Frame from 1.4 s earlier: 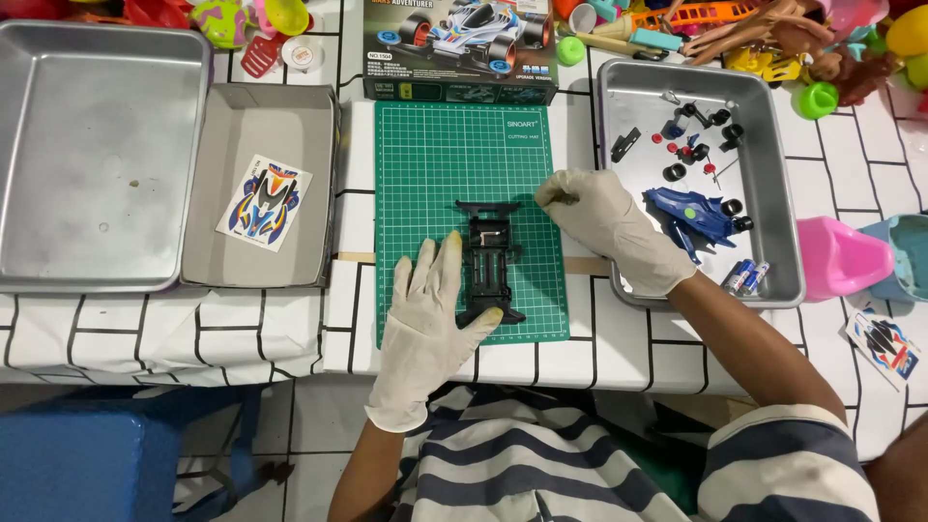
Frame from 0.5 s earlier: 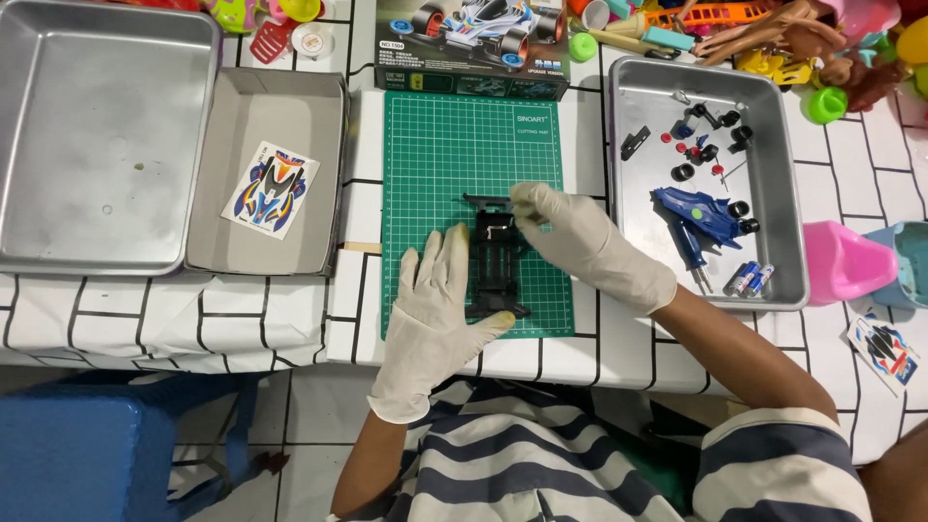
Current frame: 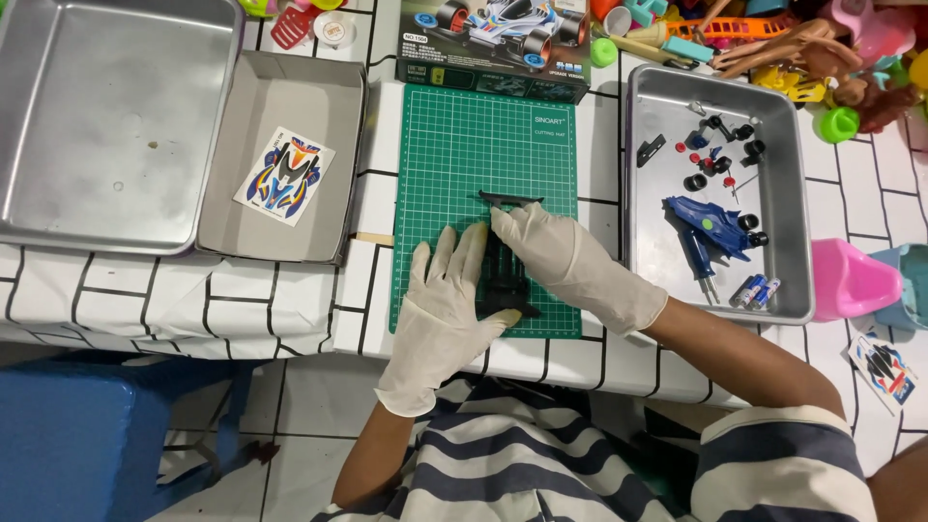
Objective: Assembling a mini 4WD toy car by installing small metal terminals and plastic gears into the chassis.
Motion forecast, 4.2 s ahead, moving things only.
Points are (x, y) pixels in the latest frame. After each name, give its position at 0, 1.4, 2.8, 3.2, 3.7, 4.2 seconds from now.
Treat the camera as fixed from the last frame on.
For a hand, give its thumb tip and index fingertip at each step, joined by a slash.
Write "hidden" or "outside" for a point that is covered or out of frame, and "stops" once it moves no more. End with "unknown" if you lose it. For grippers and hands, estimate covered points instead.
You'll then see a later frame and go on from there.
right hand: (531, 244)/(497, 220) (520, 230)/(495, 210) stops

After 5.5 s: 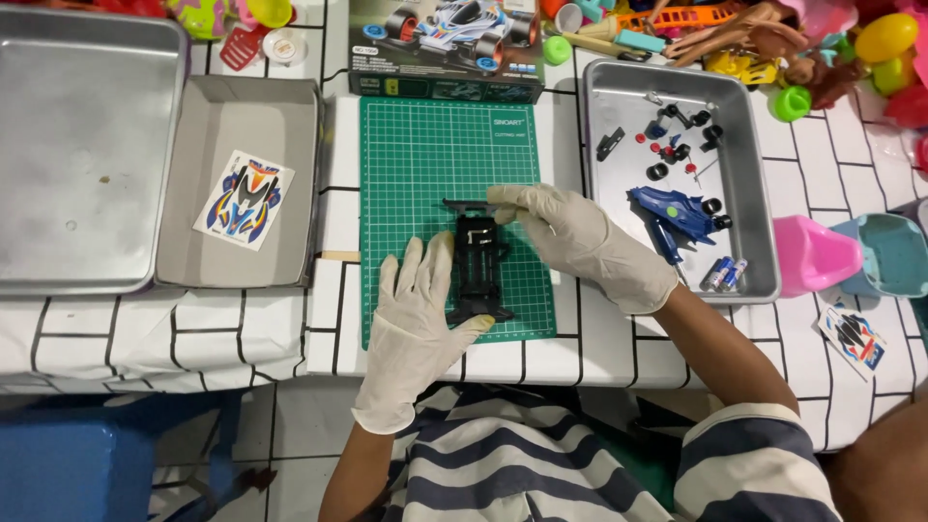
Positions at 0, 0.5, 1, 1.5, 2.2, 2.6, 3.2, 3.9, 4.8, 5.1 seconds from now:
small silver motor with blue end cap: hidden hidden hidden hidden hidden (543, 248) (522, 248) (532, 275) (549, 289) (554, 281)
left hand: (498, 323)/(449, 237) (498, 315)/(443, 231) (497, 317)/(445, 233) (496, 317)/(444, 234) (494, 315)/(441, 232) (541, 290)/(525, 249) (489, 266)/(488, 248) (515, 291)/(511, 271) (536, 292)/(531, 285) (533, 296)/(523, 285)
right hand: (518, 214)/(490, 196) (673, 117)/(678, 117) (701, 112)/(703, 90) (645, 99)/(653, 104) (658, 127)/(655, 126) (538, 251)/(540, 248) (516, 262)/(524, 225) (538, 270)/(543, 249) (556, 282)/(552, 262) (556, 278)/(556, 255)

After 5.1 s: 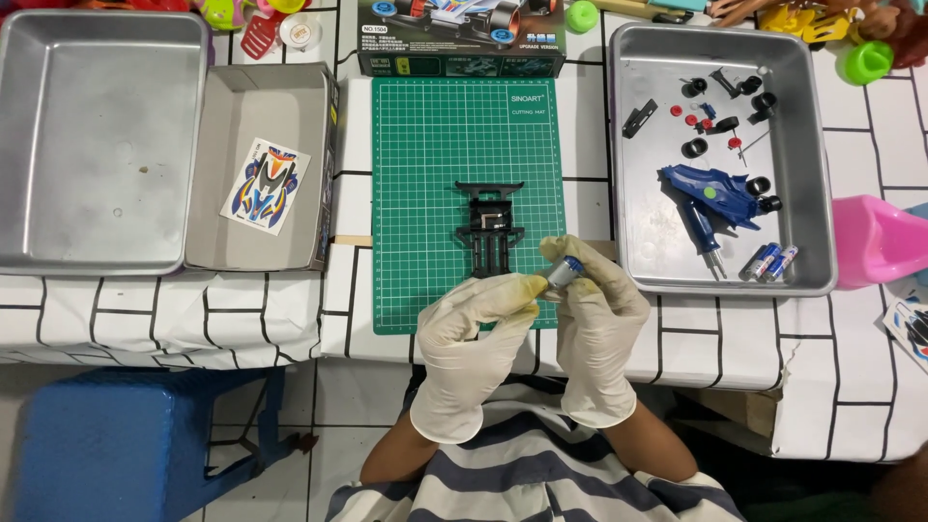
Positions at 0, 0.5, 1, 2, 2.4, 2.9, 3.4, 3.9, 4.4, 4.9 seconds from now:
small silver motor with blue end cap: (564, 271) (552, 290) (553, 288) (557, 290) (550, 285) (539, 284) (553, 285) (555, 299) (560, 306) (554, 307)
left hand: (540, 288)/(528, 276) (532, 293)/(522, 270) (529, 281)/(526, 293) (536, 297)/(526, 292) (530, 292)/(521, 291) (505, 291)/(521, 293) (519, 287)/(518, 290) (534, 312)/(534, 307) (541, 307)/(541, 310) (542, 310)/(542, 303)
right hand: (570, 268)/(572, 242) (547, 291)/(568, 264) (554, 290)/(569, 263) (552, 293)/(567, 269) (542, 287)/(561, 258) (528, 286)/(545, 258) (542, 282)/(561, 256) (551, 302)/(566, 273) (554, 312)/(567, 287) (548, 306)/(561, 283)

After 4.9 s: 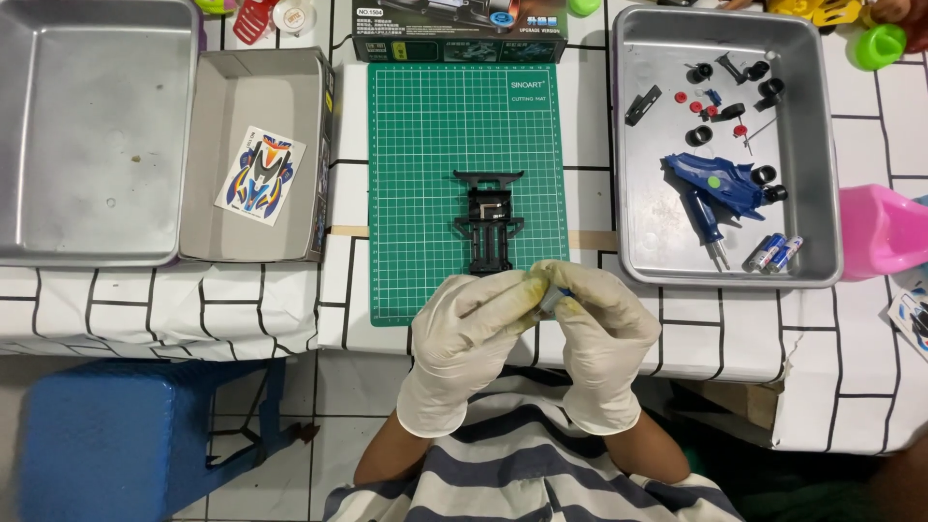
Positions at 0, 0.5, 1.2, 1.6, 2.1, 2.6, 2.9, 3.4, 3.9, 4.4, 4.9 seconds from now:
small silver motor with blue end cap: (554, 297) (550, 297) (536, 293) (533, 297) (540, 284) (546, 285) (541, 286) (543, 307) (539, 317) (568, 280) (520, 264)
left hand: (541, 300)/(541, 292) (521, 301)/(530, 280) (526, 309)/(519, 297) (518, 306)/(518, 299) (530, 306)/(512, 277) (535, 294)/(526, 264) (542, 304)/(525, 278) (544, 329)/(530, 304) (544, 335)/(531, 303) (551, 327)/(542, 288) (527, 277)/(515, 250)
right hand: (547, 296)/(561, 273) (538, 293)/(553, 271) (518, 290)/(528, 271) (515, 294)/(522, 271) (547, 289)/(548, 254) (550, 291)/(554, 259) (526, 288)/(541, 252) (520, 307)/(527, 285) (532, 318)/(529, 289) (555, 284)/(573, 264) (522, 282)/(526, 266)

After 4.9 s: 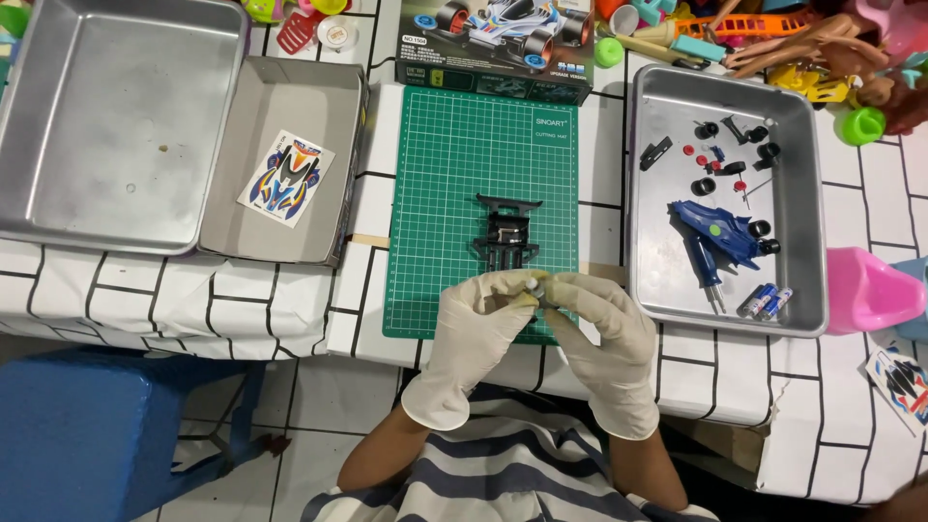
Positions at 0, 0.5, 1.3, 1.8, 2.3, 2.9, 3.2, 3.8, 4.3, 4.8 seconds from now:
small silver motor with blue end cap: (538, 289) (528, 235) (517, 233) stops
left hand: (547, 301)/(537, 274) (529, 314)/(471, 229) (526, 324)/(479, 232) (528, 328)/(477, 229) (544, 327)/(477, 217) (541, 321)/(470, 220) (540, 322)/(473, 220) (539, 319)/(479, 223) (539, 319)/(477, 225) (533, 311)/(466, 222)
right hand: (544, 305)/(552, 290) (530, 240)/(522, 225) (505, 262)/(497, 244) (546, 241)/(529, 217) (787, 164)/(775, 146) (785, 188)/(749, 169) (810, 172)/(782, 149) (792, 206)/(760, 196) (799, 142)/(783, 131) (775, 121)/(792, 105)

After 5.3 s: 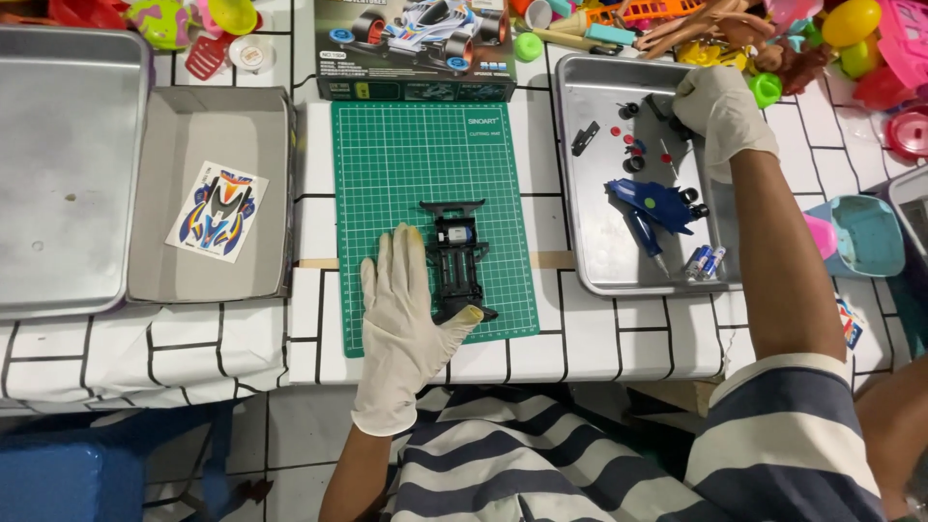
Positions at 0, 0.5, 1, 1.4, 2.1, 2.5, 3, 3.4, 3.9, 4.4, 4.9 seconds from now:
blue plastic car body shell: (651, 203) (651, 203) (651, 203) (651, 203) (651, 203) (651, 203) (651, 203) (651, 203) (656, 163) (628, 175) (628, 175)
left hand: (485, 311)/(411, 232) (482, 307)/(413, 233) (484, 311)/(415, 232) (486, 310)/(418, 232) (489, 312)/(421, 234) (493, 320)/(425, 235) stops
right hand: (686, 101)/(676, 103) (672, 112)/(667, 105) (694, 180)/(690, 184) (714, 209)/(702, 202) (703, 208)/(688, 194) (713, 165)/(700, 132) (709, 121)/(681, 119) (688, 180)/(697, 137) (680, 161)/(678, 142) (712, 257)/(716, 226) (702, 248)/(680, 243)

